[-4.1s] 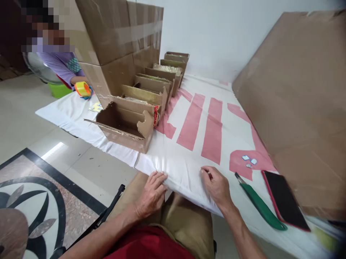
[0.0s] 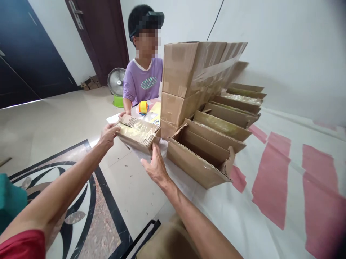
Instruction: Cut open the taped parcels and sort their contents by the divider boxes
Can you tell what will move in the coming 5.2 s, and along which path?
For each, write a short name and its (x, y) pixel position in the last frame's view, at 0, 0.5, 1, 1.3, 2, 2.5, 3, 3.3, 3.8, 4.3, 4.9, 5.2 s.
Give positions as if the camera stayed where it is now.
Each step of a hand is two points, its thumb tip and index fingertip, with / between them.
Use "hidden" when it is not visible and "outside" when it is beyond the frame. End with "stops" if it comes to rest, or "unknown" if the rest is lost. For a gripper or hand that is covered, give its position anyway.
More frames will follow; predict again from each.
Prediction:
taped parcel with scuffed flaps: (138, 134) (133, 194) hidden hidden outside outside outside outside outside outside outside outside
green utility knife: outside outside outside outside outside outside outside outside outside outside outside (324, 248)
left hand: (119, 128)/(116, 125) (98, 172)/(92, 166) (168, 223)/(154, 191) outside/(217, 227) (277, 246)/(257, 210) (273, 244)/(255, 215) (265, 225)/(254, 219) (269, 229)/(257, 223) (265, 224)/(260, 209) (262, 225)/(260, 206) (265, 221)/(258, 208) (259, 218)/(257, 209)
right hand: (140, 159)/(150, 141) (135, 237)/(147, 192) outside outside outside outside outside outside outside outside unknown

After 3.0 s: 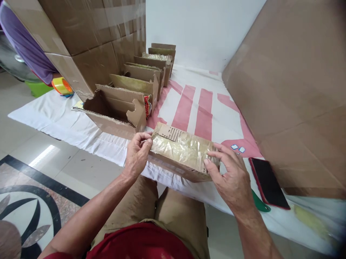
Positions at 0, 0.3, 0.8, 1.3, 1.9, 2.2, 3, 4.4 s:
green utility knife: (259, 204) (259, 204) (248, 190) (241, 182) (238, 157) (183, 136) (209, 142) (195, 146)
left hand: (152, 138)/(151, 139) (151, 138)/(149, 139) (155, 139)/(154, 131) (154, 140)/(154, 130) (156, 137)/(155, 132) (154, 137)/(153, 132) (152, 138)/(152, 133) (155, 138)/(158, 136)
right hand: (207, 158)/(206, 154) (209, 160)/(212, 156) (231, 167)/(227, 160) (241, 186)/(241, 179) (236, 164)/(230, 155) (189, 139)/(188, 140) (215, 138)/(224, 141) (203, 150)/(201, 151)

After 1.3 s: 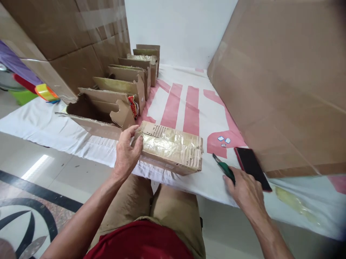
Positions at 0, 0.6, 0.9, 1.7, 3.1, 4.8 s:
green utility knife: (226, 170) (214, 145) (166, 131) (189, 134) (177, 139) (200, 153)
left hand: (139, 137)/(138, 127) (140, 134)/(140, 129) (140, 134)/(139, 130) (138, 136)/(137, 131) (140, 135)/(143, 133) (138, 137)/(141, 135)
right hand: (226, 174)/(227, 168) (213, 151)/(209, 144) (171, 133)/(171, 135) (195, 130)/(202, 132) (185, 142)/(185, 144) (208, 152)/(203, 155)

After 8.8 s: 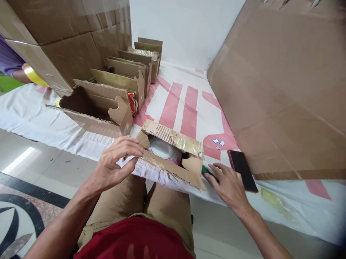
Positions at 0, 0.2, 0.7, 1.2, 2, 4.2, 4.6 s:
taped parcel with scuffed flaps: (170, 155) (170, 154) (162, 155) (161, 153) (169, 156) (169, 156) (161, 155)
green utility knife: (208, 172) (213, 182) stops
left hand: (138, 155)/(144, 157) (140, 155)/(143, 156) (147, 144)/(154, 147) (151, 139)/(158, 141) (153, 139)/(159, 142) (137, 158)/(146, 159) (136, 169)/(146, 170)
right hand: (209, 171)/(208, 167) (215, 164)/(213, 161) (168, 146)/(165, 152) (169, 148)/(165, 153) (180, 176)/(169, 180) (239, 178)/(233, 171) (168, 160)/(160, 151)

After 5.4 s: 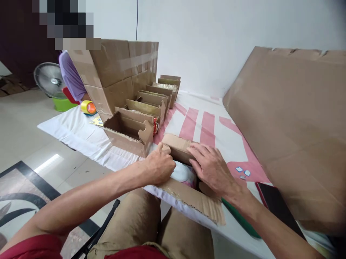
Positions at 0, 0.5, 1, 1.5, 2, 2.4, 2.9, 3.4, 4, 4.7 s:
taped parcel with scuffed flaps: (187, 176) (185, 177) (191, 175) (193, 167) (193, 167) (193, 167) (193, 167) (193, 167) (193, 167) (196, 167)
pink and white wipes pack: (183, 175) (171, 167) (179, 163) (151, 159) (115, 150) (125, 152) (133, 142) (143, 129) (138, 126) (138, 126)
left hand: (170, 168)/(166, 169) (153, 165)/(155, 156) (158, 163)/(161, 154) (121, 178)/(118, 152) (106, 157)/(105, 152) (111, 159)/(107, 149) (124, 145)/(120, 138) (134, 131)/(129, 124) (136, 157)/(136, 144) (169, 172)/(174, 157)
right hand: (191, 158)/(184, 152) (178, 175)/(170, 160) (186, 168)/(180, 150) (159, 167)/(150, 137) (120, 155)/(117, 143) (132, 166)/(128, 162) (140, 151)/(137, 147) (145, 138)/(145, 130) (133, 226)/(124, 224) (220, 210)/(228, 186)

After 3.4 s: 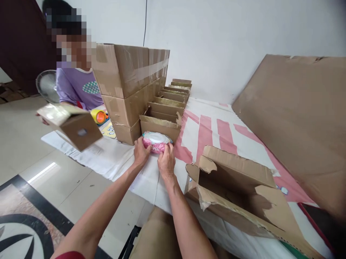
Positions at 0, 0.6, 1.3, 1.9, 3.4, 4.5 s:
taped parcel with scuffed flaps: (238, 194) (238, 194) (243, 196) (253, 198) (169, 153) (153, 144)
pink and white wipes pack: (157, 142) (151, 137) (151, 137) (151, 137) (151, 137) hidden
left hand: (150, 146)/(144, 137) (161, 180)/(159, 162) (214, 206)/(217, 185) (209, 184)/(200, 170) (130, 156)/(133, 150) (108, 164)/(110, 155)
right hand: (164, 153)/(162, 144) outside outside/(282, 220) unknown

